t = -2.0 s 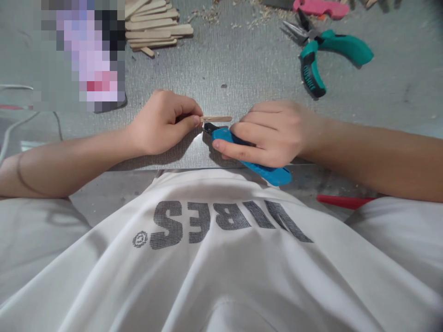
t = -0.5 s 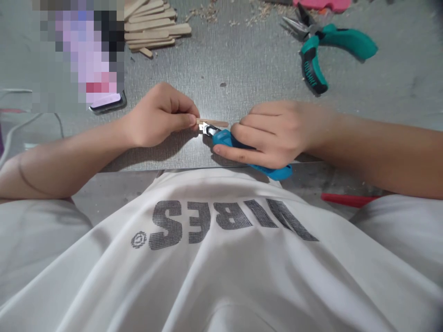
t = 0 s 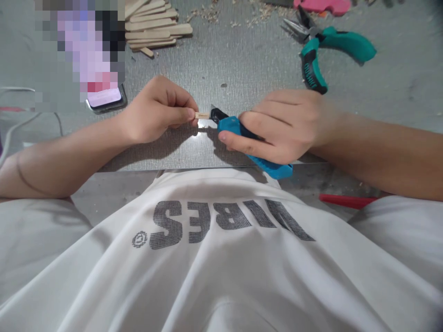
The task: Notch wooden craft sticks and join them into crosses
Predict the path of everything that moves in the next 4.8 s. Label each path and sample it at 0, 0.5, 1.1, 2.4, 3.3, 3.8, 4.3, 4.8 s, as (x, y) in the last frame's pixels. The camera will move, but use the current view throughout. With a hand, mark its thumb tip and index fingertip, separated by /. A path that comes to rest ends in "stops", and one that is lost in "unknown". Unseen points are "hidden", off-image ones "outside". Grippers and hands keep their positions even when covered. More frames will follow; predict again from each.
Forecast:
blue utility knife: (251, 145) (251, 152) (252, 152) (256, 152) (276, 129) (274, 131) (275, 133) (278, 132)
wooden craft stick: (208, 116) (212, 119) (212, 120) (212, 123) (210, 132) stops
left hand: (209, 122)/(193, 128) (198, 120)/(195, 131) (198, 119)/(194, 131) (197, 120)/(196, 131) (197, 127)/(197, 139) (197, 128)/(197, 139) (199, 130)/(196, 140) (197, 127)/(195, 139)
right hand: (228, 141)/(213, 139) (224, 157)/(212, 145) (227, 156)/(210, 145) (226, 157)/(216, 141) (235, 142)/(206, 128) (232, 143)/(206, 127) (234, 141)/(211, 129) (243, 142)/(210, 126)

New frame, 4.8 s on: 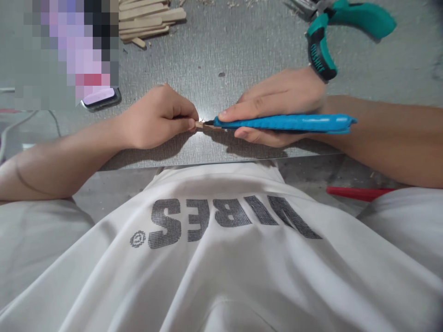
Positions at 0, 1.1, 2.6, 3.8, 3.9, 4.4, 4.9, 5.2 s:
blue utility knife: (280, 123) (266, 143) (251, 160) (255, 160) (255, 160) (251, 161) (250, 160) (262, 160)
wooden craft stick: (207, 126) (205, 125) (207, 129) (205, 130) (205, 130) (204, 131) (200, 136) (200, 139)
left hand: (194, 122)/(193, 134) (194, 124)/(192, 132) (192, 128)/(189, 135) (192, 127)/(185, 138) (191, 126)/(185, 138) (192, 125)/(182, 137) (189, 128)/(188, 142) (189, 128)/(187, 139)
right hand: (242, 135)/(208, 119) (226, 141)/(228, 141) (227, 156)/(205, 150) (230, 156)/(212, 151) (229, 156)/(211, 149) (233, 162)/(210, 155) (231, 159)/(212, 154) (234, 169)/(211, 156)

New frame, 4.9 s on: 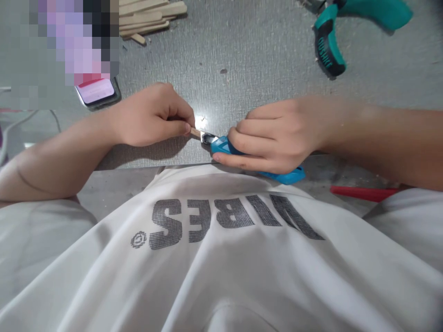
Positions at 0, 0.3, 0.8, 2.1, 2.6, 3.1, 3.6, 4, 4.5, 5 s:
blue utility knife: (252, 160) (264, 160) (252, 165) (266, 139) (266, 145) (250, 170) (254, 165) (255, 161) (239, 168) (246, 170)
wooden craft stick: (201, 136) (202, 138) (196, 145) (202, 134) stops
left hand: (190, 127)/(189, 141) (190, 127)/(188, 138) (192, 124)/(203, 108) (204, 151)/(201, 124) (205, 150)/(199, 123) (202, 146)/(200, 122) (201, 147)/(198, 126) (203, 147)/(197, 127) (206, 148)/(196, 122) (204, 153)/(198, 120)
right hand: (233, 159)/(214, 154) (236, 169)/(213, 155) (223, 173)/(202, 162) (224, 148)/(203, 144) (226, 149)/(202, 143) (223, 164)/(212, 161) (220, 162)/(202, 158) (212, 160)/(202, 156) (215, 155)/(213, 157) (214, 166)/(210, 162)

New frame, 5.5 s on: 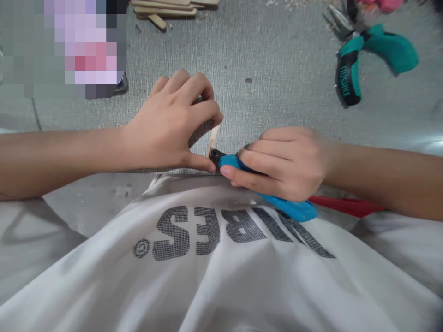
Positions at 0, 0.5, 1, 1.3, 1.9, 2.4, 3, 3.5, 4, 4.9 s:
blue utility knife: (263, 185) (263, 177) (288, 166) (295, 168) (420, 55) (308, 180) (274, 194) (264, 190) (273, 182) (248, 187)
wooden craft stick: (213, 139) (213, 140) (211, 147) (211, 145) (201, 123) (206, 149) (212, 154) (211, 155) (209, 156) (210, 150)
left hand: (211, 164)/(212, 124) (209, 161)/(210, 124) (210, 167)/(210, 134) (199, 167)/(218, 130) (191, 145)/(201, 105) (193, 129)/(192, 136) (192, 141)/(193, 148) (192, 144)/(191, 150) (187, 150)/(188, 160) (187, 142)/(180, 158)
right hand: (230, 176)/(224, 173) (229, 166)/(227, 165) (241, 168)/(221, 157) (243, 175)/(226, 163) (307, 76)/(237, 111) (260, 190)/(226, 157) (240, 194)/(230, 183) (236, 187)/(214, 175) (221, 171)/(224, 174) (226, 175)/(217, 174)

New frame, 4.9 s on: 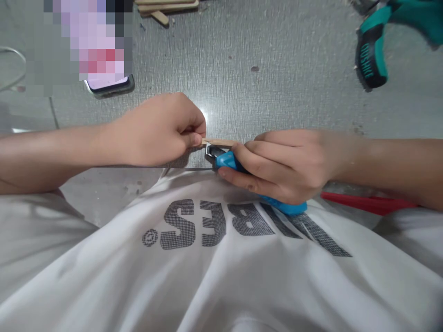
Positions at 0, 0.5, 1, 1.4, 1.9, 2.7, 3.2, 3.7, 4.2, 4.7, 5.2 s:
blue utility knife: (256, 181) (267, 175) (285, 169) (266, 173) (266, 170) (273, 173) (274, 173) (297, 164) (273, 173) (259, 166) (273, 174)
wooden craft stick: (216, 143) (218, 136) (218, 141) (218, 139) (218, 133) (218, 136) stops
left hand: (192, 136)/(185, 152) (201, 134)/(188, 151) (200, 137)/(191, 150) (203, 136)/(188, 151) (198, 131)/(192, 146) (194, 132)/(192, 146) (197, 134)/(197, 142) (197, 136)/(194, 145) (197, 136)/(189, 148) (199, 133)/(186, 148) (196, 138)/(188, 148)
right hand: (233, 169)/(224, 168) (240, 174)/(226, 172) (231, 155)/(234, 161) (236, 171)/(216, 166) (238, 164)/(226, 160) (241, 169)/(223, 164) (241, 171)/(224, 167) (229, 143)/(239, 164) (240, 166)/(217, 163) (235, 158)/(215, 157) (238, 170)/(218, 164)

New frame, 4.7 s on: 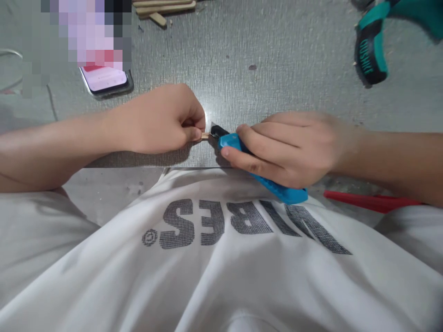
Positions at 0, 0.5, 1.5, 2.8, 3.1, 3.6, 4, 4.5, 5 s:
blue utility knife: (259, 165) (273, 172) hidden (273, 166) (266, 170) (262, 169) (262, 170) (263, 170) (266, 167)
right hand: (234, 157)/(215, 156) (237, 169)/(218, 163) unknown

